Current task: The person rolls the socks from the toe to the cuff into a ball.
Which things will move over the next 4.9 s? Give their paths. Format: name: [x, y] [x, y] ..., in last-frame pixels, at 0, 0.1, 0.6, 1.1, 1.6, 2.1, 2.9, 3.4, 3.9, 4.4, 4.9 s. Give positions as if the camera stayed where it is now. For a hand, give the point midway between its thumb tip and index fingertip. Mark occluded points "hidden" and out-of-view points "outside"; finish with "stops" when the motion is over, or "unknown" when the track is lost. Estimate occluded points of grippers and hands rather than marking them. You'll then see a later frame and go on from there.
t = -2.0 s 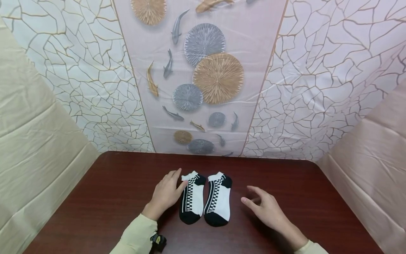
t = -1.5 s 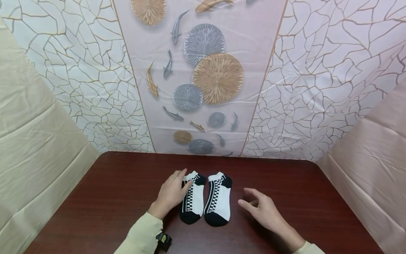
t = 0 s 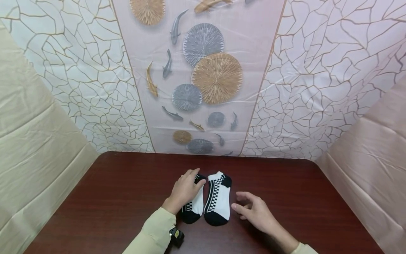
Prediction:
left hand: [206, 173] [207, 173] [210, 174] [213, 173] [217, 174] [219, 172] [218, 171] [219, 172] [221, 174] [223, 175] [223, 177]
right hand: [237, 198] [237, 198] [235, 200] [232, 202] [231, 204] [231, 204] [230, 208] stops

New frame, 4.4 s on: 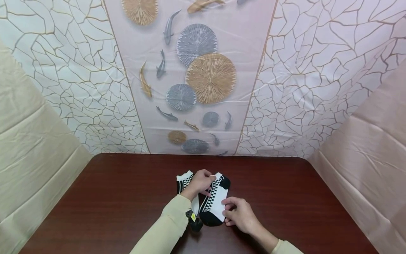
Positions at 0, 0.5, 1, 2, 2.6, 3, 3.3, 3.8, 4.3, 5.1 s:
black and white checkered ankle sock: [214, 200] [215, 200] [215, 200] [216, 201] [215, 199] [213, 197] [212, 197] [207, 196] [201, 197] [195, 196]
left hand: [218, 175] [218, 177] [218, 178] [218, 176] [216, 171] [214, 169] [212, 168] [208, 167] [200, 167] [193, 167]
right hand: [225, 208] [226, 208] [226, 208] [226, 206] [227, 202] [227, 200] [226, 199] [222, 199] [216, 198] [209, 196]

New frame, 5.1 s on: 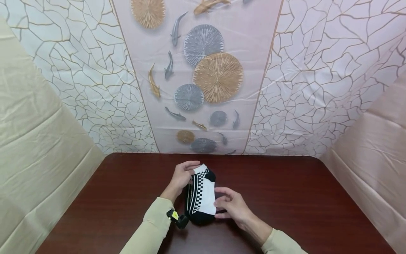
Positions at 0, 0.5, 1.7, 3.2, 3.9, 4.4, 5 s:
left hand: [201, 166] [198, 166] [194, 170] [196, 175] [203, 180] [203, 204] [195, 215]
right hand: [218, 194] [214, 193] [212, 197] [209, 204] [208, 205] [201, 219] [203, 220]

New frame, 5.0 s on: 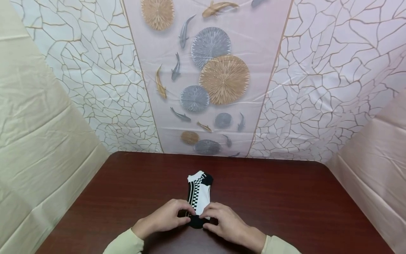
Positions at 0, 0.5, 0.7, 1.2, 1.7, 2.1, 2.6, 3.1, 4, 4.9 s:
right hand: [205, 221] [205, 220] [205, 220] [205, 223] [205, 224] [205, 220] [205, 217] [206, 211] [205, 217] [205, 212]

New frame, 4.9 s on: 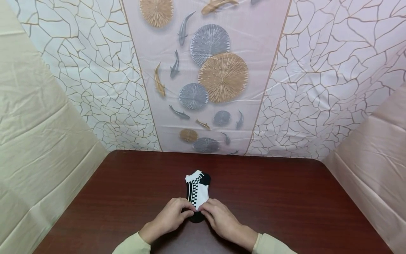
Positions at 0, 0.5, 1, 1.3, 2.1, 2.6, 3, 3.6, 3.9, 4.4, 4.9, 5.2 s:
left hand: [199, 211] [199, 210] [199, 210] [200, 210] [199, 212] [199, 210] [198, 220] [199, 215] [198, 214] [200, 213] [200, 210] [199, 209]

